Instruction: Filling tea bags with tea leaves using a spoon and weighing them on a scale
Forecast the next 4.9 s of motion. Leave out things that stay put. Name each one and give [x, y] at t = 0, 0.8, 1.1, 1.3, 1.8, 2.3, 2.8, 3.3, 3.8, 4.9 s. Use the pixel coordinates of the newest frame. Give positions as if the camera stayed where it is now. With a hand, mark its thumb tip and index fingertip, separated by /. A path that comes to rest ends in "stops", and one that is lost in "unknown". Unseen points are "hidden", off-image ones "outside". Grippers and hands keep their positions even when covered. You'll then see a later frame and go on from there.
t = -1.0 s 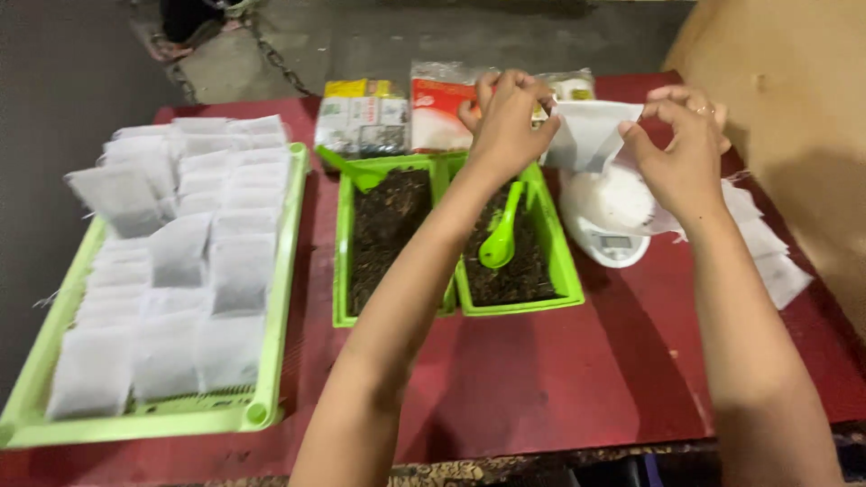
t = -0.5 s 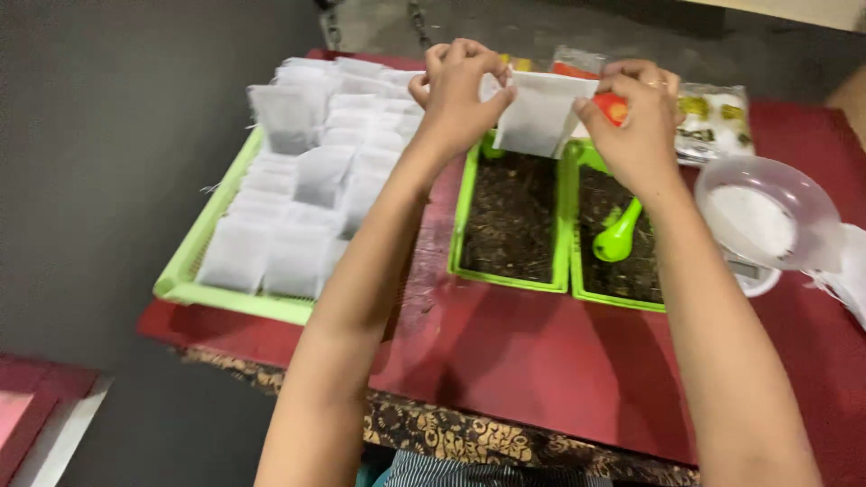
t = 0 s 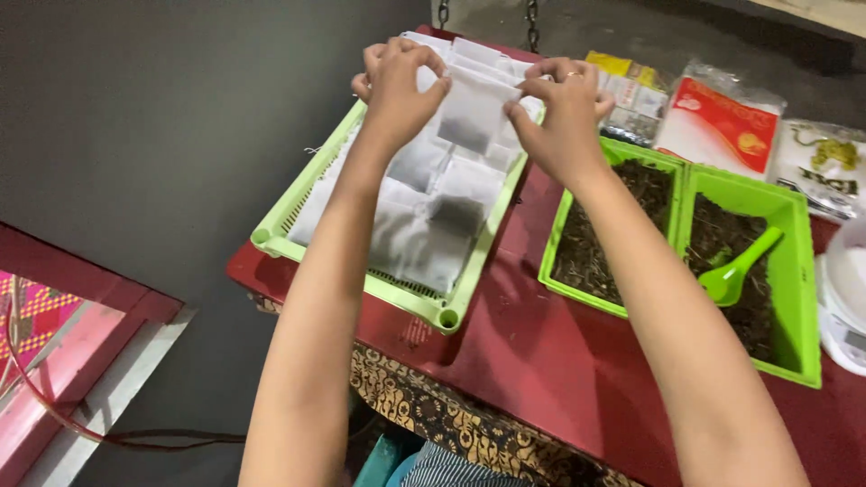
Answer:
filled white tea bag: [474, 114] [382, 111] [382, 109] [394, 102] stops
empty white tea bag: hidden hidden hidden hidden hidden hidden hidden outside outside [835, 159]
left hand: [448, 83]/[446, 82] [358, 88]/[356, 88] [356, 86]/[357, 88] [362, 93]/[352, 67] [406, 77]/[402, 71] [682, 129]/[691, 130] outside outside outside [806, 152]/[788, 162]
right hand: [506, 106]/[510, 104] [406, 95]/[405, 100] [408, 90]/[408, 97] [416, 93]/[418, 83] [481, 101]/[476, 100] [765, 156]/[761, 150] outside outside outside outside

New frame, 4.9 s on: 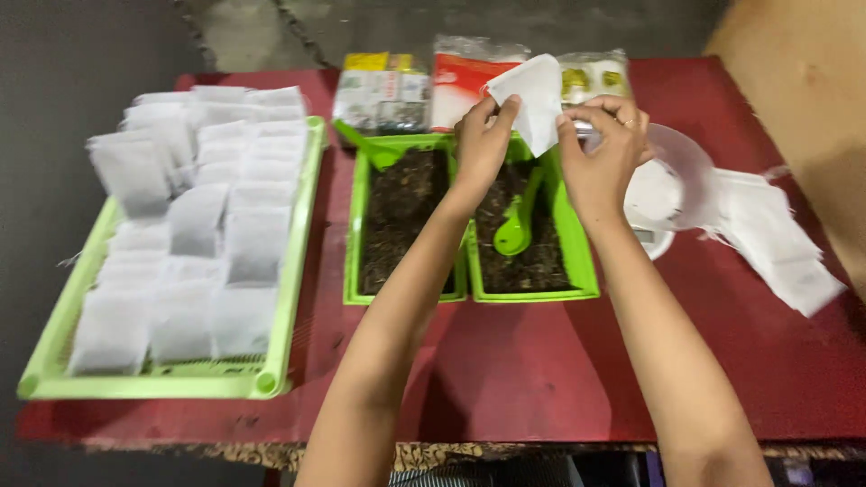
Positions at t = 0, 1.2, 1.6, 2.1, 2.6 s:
empty white tea bag: [532, 100] [467, 98] [464, 112] [452, 141] [461, 142]
left hand: [515, 99]/[516, 109] [440, 108]/[429, 98] [429, 114]/[425, 108] [433, 133]/[428, 124] [437, 134]/[436, 127]
right hand: [562, 122]/[567, 119] [488, 83]/[487, 79] [478, 97]/[480, 85] [464, 138]/[477, 128] [461, 147]/[463, 127]

